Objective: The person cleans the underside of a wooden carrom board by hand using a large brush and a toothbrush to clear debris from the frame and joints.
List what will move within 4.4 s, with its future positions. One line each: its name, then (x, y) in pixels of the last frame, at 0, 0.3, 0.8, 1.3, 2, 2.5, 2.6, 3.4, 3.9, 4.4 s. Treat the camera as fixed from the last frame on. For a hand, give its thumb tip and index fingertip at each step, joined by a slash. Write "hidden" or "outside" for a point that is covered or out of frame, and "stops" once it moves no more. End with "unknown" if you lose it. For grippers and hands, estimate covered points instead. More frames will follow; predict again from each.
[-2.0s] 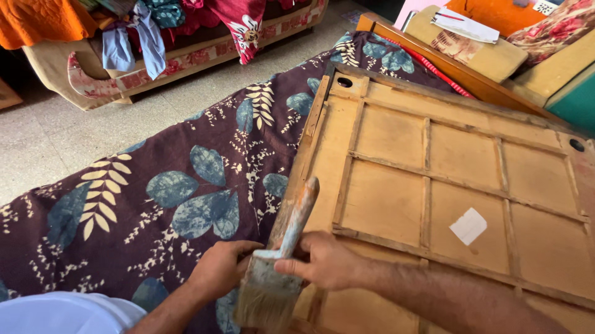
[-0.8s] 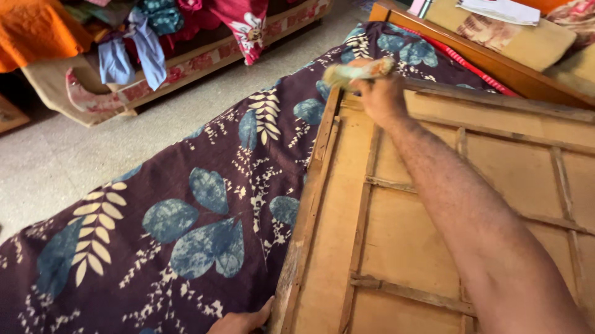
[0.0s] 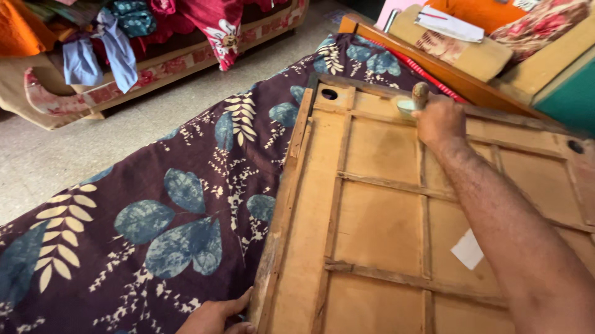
large paintbrush with worn blue handle: (412, 104) (442, 129) (442, 178) (389, 155) (382, 327) (366, 307) outside (421, 331) outside outside
left hand: (251, 325)/(255, 284) (248, 331)/(252, 292) outside/(252, 307) outside/(254, 290) outside/(278, 308) outside/(281, 320) outside/(281, 322) outside/(280, 322) outside/(277, 320) outside/(279, 327)
right hand: (412, 114)/(424, 107) (444, 140)/(452, 129) (434, 189)/(442, 175) (384, 162)/(384, 146) outside/(371, 313) (373, 320)/(363, 300) outside outside/(424, 333) outside outside

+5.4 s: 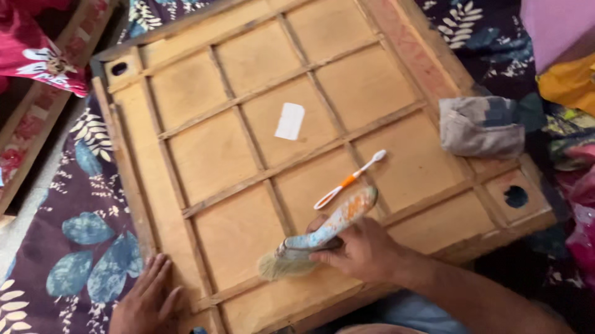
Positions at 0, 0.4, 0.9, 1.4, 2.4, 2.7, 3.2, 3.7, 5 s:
large paintbrush with worn blue handle: (311, 241) (467, 173) (469, 162) (424, 152) (432, 167) (463, 121) (432, 137) (440, 189) (364, 138)
orange and white toothbrush: (350, 180) (350, 180) (335, 171) (317, 180) (323, 210) (322, 209) (320, 207) (311, 199) (311, 201)
left hand: (178, 284)/(166, 256) (311, 220)/(308, 208) (317, 194)/(312, 192) (304, 205)/(299, 201) (299, 231)/(298, 218) (302, 224)/(299, 214) (299, 222)/(297, 209) (297, 218)/(293, 209) (294, 217)/(292, 204)
right hand: (316, 256)/(315, 231) (455, 186)/(471, 166) (448, 168)/(462, 160) (426, 158)/(427, 144) (425, 182)/(427, 159) (446, 132)/(457, 103) (419, 146)/(425, 117) (430, 199)/(430, 171) (370, 162)/(350, 136)

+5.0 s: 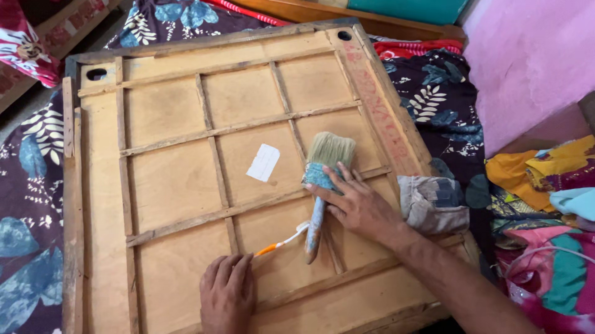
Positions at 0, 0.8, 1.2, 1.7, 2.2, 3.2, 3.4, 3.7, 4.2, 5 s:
large paintbrush with worn blue handle: (322, 186) (336, 188) (327, 179) (308, 162) (337, 186) (379, 180) (376, 172) (327, 159) (334, 155) (328, 156)
orange and white toothbrush: (268, 250) (278, 240) stops
left hand: (249, 266)/(247, 253) (279, 236)/(265, 204) (302, 199)/(286, 163) stops
right hand: (328, 209)/(308, 184) (333, 206)/(331, 196) (327, 193)/(312, 174) (308, 182)/(297, 176) (344, 209)/(332, 201) (389, 200)/(381, 191) (382, 193)/(377, 188) (331, 179)/(329, 176) (340, 173)/(336, 171) (333, 170)/(330, 169)

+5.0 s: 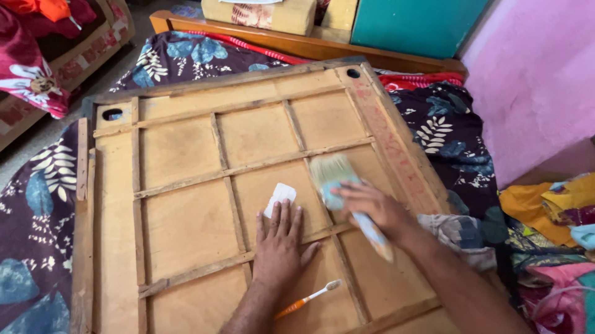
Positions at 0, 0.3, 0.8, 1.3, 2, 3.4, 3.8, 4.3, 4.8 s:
large paintbrush with worn blue handle: (345, 199) (359, 182) (323, 118) (360, 155) (327, 161) (285, 170) (314, 215) (318, 229) (299, 232)
left hand: (318, 243)/(296, 204) (320, 243)/(297, 204) (319, 243)/(297, 204) (319, 243)/(298, 205) (319, 244)/(297, 206) (320, 244)/(298, 204) (313, 240)/(290, 208) (311, 265)/(302, 221) (322, 258)/(281, 229)
right hand: (351, 215)/(347, 213) (366, 203)/(366, 193) (328, 128)/(324, 127) (364, 164)/(360, 170) (333, 174)/(330, 171) (291, 180)/(288, 183) (321, 232)/(318, 228) (327, 247)/(326, 232) (317, 254)/(318, 245)

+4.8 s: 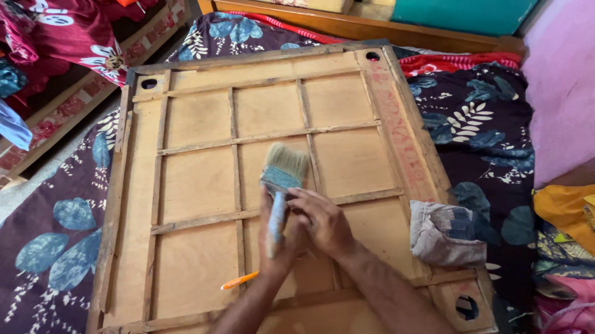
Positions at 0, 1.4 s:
large paintbrush with worn blue handle: (280, 188) (292, 183)
left hand: (304, 215)/(265, 185) (288, 196)/(304, 172)
right hand: (295, 209)/(295, 200) (321, 191)/(326, 180)

